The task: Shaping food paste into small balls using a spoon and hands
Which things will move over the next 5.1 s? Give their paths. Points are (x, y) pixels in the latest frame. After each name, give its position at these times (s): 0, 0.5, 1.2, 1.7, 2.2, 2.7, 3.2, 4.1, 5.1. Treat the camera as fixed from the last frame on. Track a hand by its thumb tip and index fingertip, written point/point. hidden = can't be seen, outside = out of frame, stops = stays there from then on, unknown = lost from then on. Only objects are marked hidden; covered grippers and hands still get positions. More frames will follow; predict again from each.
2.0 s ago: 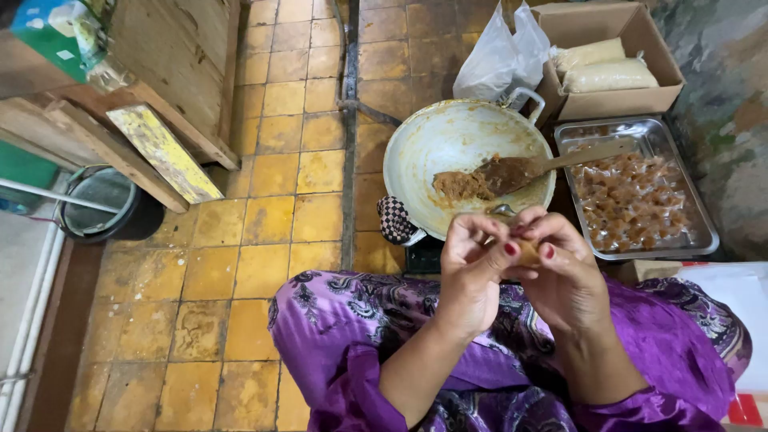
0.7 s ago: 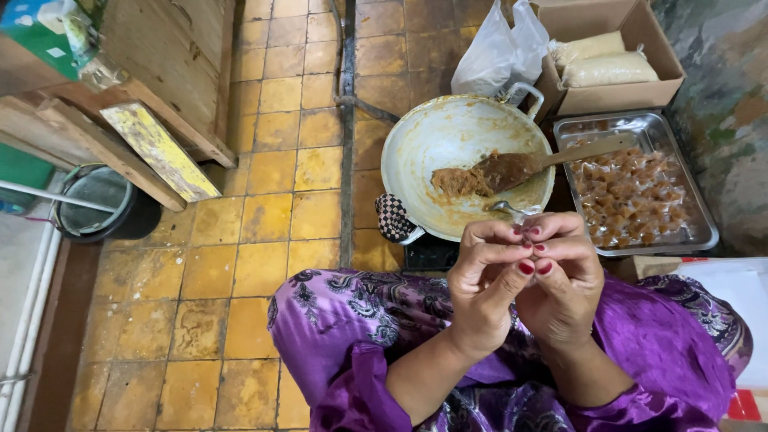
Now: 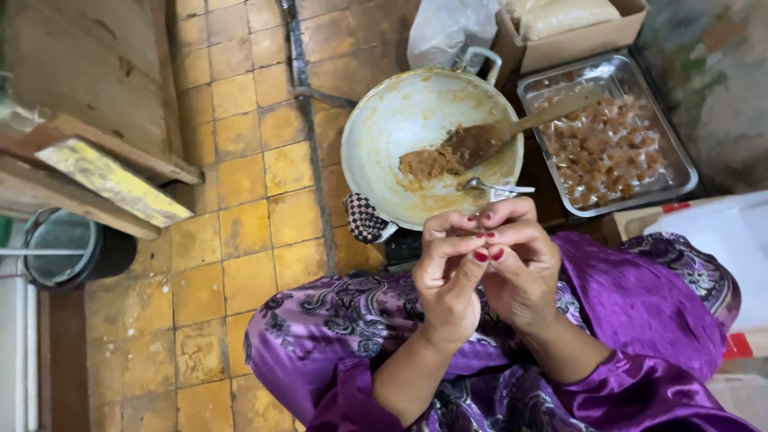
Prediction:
small metal spoon: (494, 187) (494, 187) (494, 187) (494, 187) (494, 187) (494, 187) (494, 187) (430, 164) (431, 179)
brown paste ball: (487, 241) (549, 191) hidden hidden hidden hidden hidden hidden hidden
clear plastic wrapper: hidden hidden hidden hidden (679, 247) (554, 214) (489, 259) (444, 248) (438, 249)
left hand: (481, 251)/(481, 241) (486, 210)/(479, 190) (579, 352)/(583, 327) (560, 302)/(571, 292) (600, 272)/(610, 255) (546, 221)/(545, 221) (476, 260)/(486, 252) (437, 238)/(442, 244) (432, 237)/(437, 244)
right hand: (495, 250)/(491, 241) (565, 184)/(550, 172) (761, 227)/(761, 215) (731, 256)/(714, 252) (699, 242)/(708, 230) (723, 210)/(737, 193) (675, 158)/(679, 145) (446, 171)/(434, 168) (443, 196)/(434, 183)

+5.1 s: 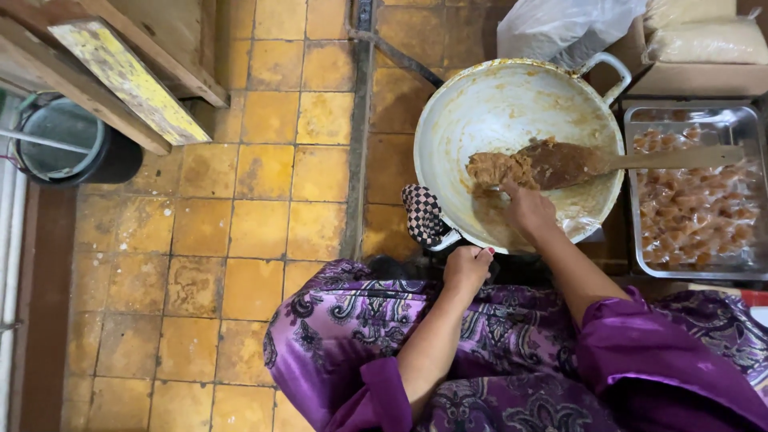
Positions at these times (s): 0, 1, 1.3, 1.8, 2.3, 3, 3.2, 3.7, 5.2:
small metal spoon: (504, 187) (508, 194) (502, 197) (512, 201) (505, 199) (511, 198) (520, 212) (524, 205) (534, 213)
brown paste ball: hidden hidden hidden (500, 198) (494, 197) (487, 195) (512, 210) (513, 203) (524, 212)
right hand: (508, 208)/(500, 190) (517, 208)/(505, 193) (513, 209)/(500, 195) (510, 213)/(509, 197) (504, 215)/(503, 196) (524, 213)/(508, 199) (528, 217)/(516, 205) (531, 219)/(530, 209) (544, 220)/(534, 208)

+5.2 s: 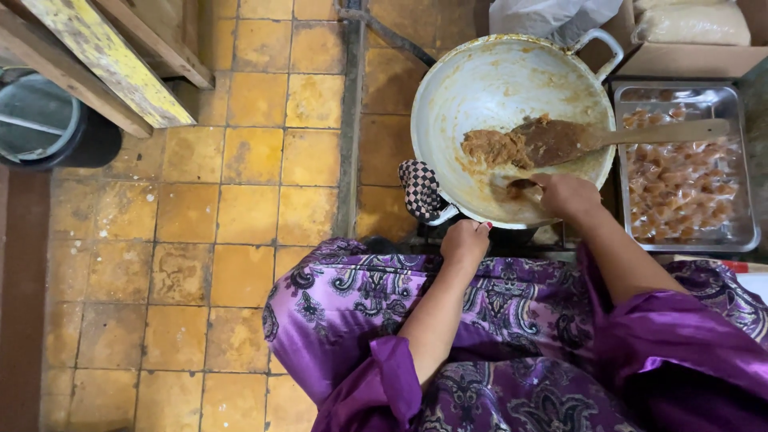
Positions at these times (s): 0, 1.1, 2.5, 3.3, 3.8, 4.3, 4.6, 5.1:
small metal spoon: (530, 185) (600, 168) (579, 219) (597, 197) (550, 176) (588, 199) stops
brown paste ball: (518, 187) (576, 149) (539, 212) (525, 202) (516, 201) (538, 223) (555, 236) (598, 254)
clear plastic wrapper: hidden (531, 205) (547, 216) (527, 205) (518, 201) (540, 227) (555, 246) (594, 256)
left hand: (487, 226)/(484, 238) (523, 216)/(524, 194) (539, 228)/(517, 184) (523, 221)/(494, 175) (497, 209)/(482, 179) (519, 214)/(520, 204) (532, 229)/(535, 222) (591, 272)/(591, 234)
right hand: (538, 194)/(528, 184) (608, 195)/(598, 163) (580, 237)/(588, 214) (604, 215)/(603, 204) (555, 177)/(552, 165) (560, 235)/(553, 216) (586, 251)/(575, 232) (638, 281)/(635, 225)

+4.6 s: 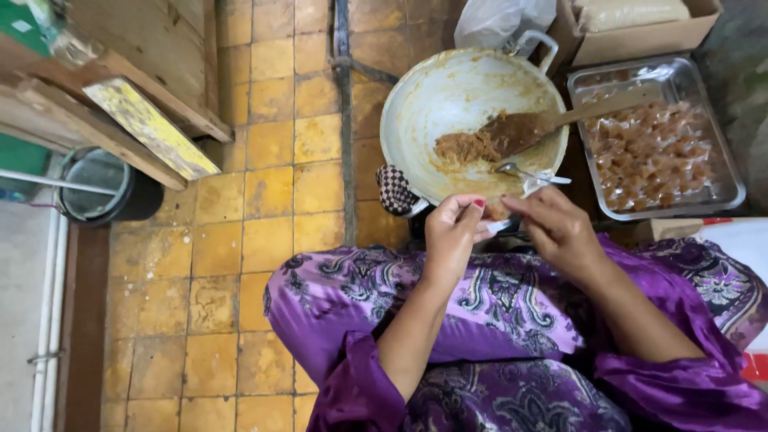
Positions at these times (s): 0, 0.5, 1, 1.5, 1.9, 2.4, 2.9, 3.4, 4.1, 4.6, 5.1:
brown paste ball: (496, 209) (514, 210) (522, 196) (538, 210) (565, 239) (568, 243) (553, 222) (533, 203) (518, 183) (530, 186) (547, 204)
clear plastic wrapper: (497, 217) (511, 213) (523, 197) (548, 210) (565, 239) (568, 243) (553, 224) (538, 217) (523, 196) (530, 186) (547, 201)
left hand: (476, 206)/(481, 201) (511, 227)/(512, 197) (528, 207)/(524, 184) (545, 222)/(538, 196) (563, 243)/(568, 218) (574, 255)/(572, 225) (538, 221)/(548, 197) (519, 188)/(524, 185) (499, 174)/(502, 169) (510, 182)/(516, 167) (530, 204)/(530, 188)
right hand: (524, 217)/(505, 200) (546, 226)/(536, 180) (549, 223)/(554, 213) (568, 222)/(571, 215) (598, 237)/(550, 179) (614, 247)/(552, 170) (571, 222)/(573, 219) (552, 180)/(539, 186) (549, 185)/(544, 155) (543, 193)/(542, 167) (562, 215)/(555, 188)

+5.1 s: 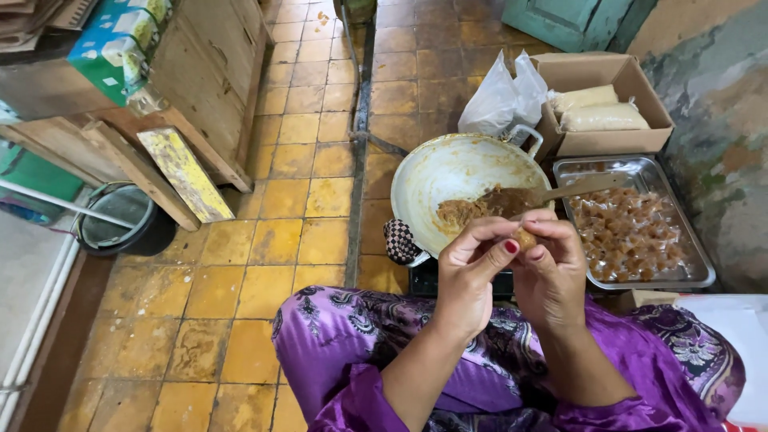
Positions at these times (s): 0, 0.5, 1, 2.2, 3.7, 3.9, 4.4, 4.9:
brown paste ball: (524, 240) (533, 247) (531, 249) (533, 261) (521, 264) (518, 258) (508, 255) (521, 265)
clear plastic wrapper: (524, 238) (533, 243) (531, 245) (533, 259) (521, 262) (518, 256) (508, 252) (521, 262)
left hand: (511, 238)/(510, 226) (527, 249)/(526, 234) (525, 254)/(523, 240) (529, 270)/(526, 254) (512, 270)/(512, 258) (508, 260)/(511, 251) (497, 251)/(495, 249) (514, 268)/(513, 257)
right hand: (536, 249)/(531, 230) (544, 252)/(537, 239) (543, 252)/(536, 248) (541, 271)/(540, 265) (527, 271)/(524, 262) (525, 266)/(522, 257) (519, 252)/(524, 250) (524, 270)/(522, 260)

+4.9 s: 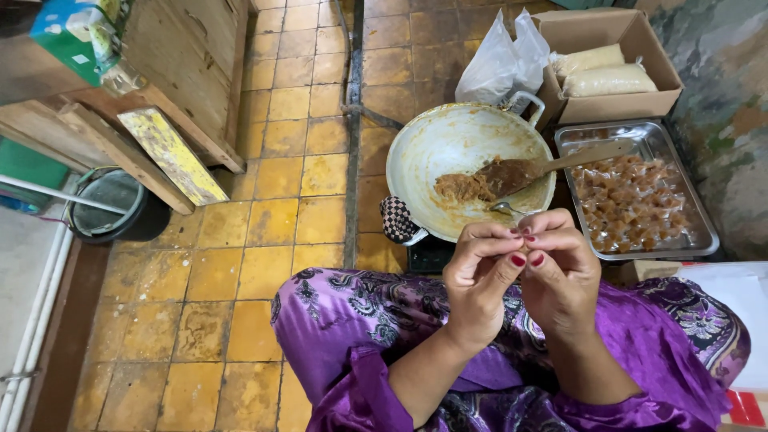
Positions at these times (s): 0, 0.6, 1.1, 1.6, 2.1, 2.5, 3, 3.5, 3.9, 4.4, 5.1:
clear plastic wrapper: hidden hidden hidden hidden hidden hidden hidden outside (664, 258) (540, 222) (469, 220)
clear plastic wrapper: hidden hidden hidden hidden hidden hidden hidden hidden hidden (625, 290) outside
left hand: (519, 252)/(517, 241) (518, 251)/(516, 243) (519, 238)/(518, 232) (501, 228)/(501, 218) (493, 230)/(514, 263) (525, 250)/(537, 255) (534, 250)/(543, 258) (540, 252)/(550, 257) (579, 274)/(581, 255) (542, 240)/(542, 242) (465, 226)/(455, 208)
right hand: (529, 254)/(527, 243) (529, 251)/(526, 244) (525, 241)/(521, 232) (627, 194)/(632, 176) outside/(766, 290) (725, 333)/(720, 324) outside/(764, 344) outside (676, 259)/(672, 262) (648, 284)/(646, 288) outside

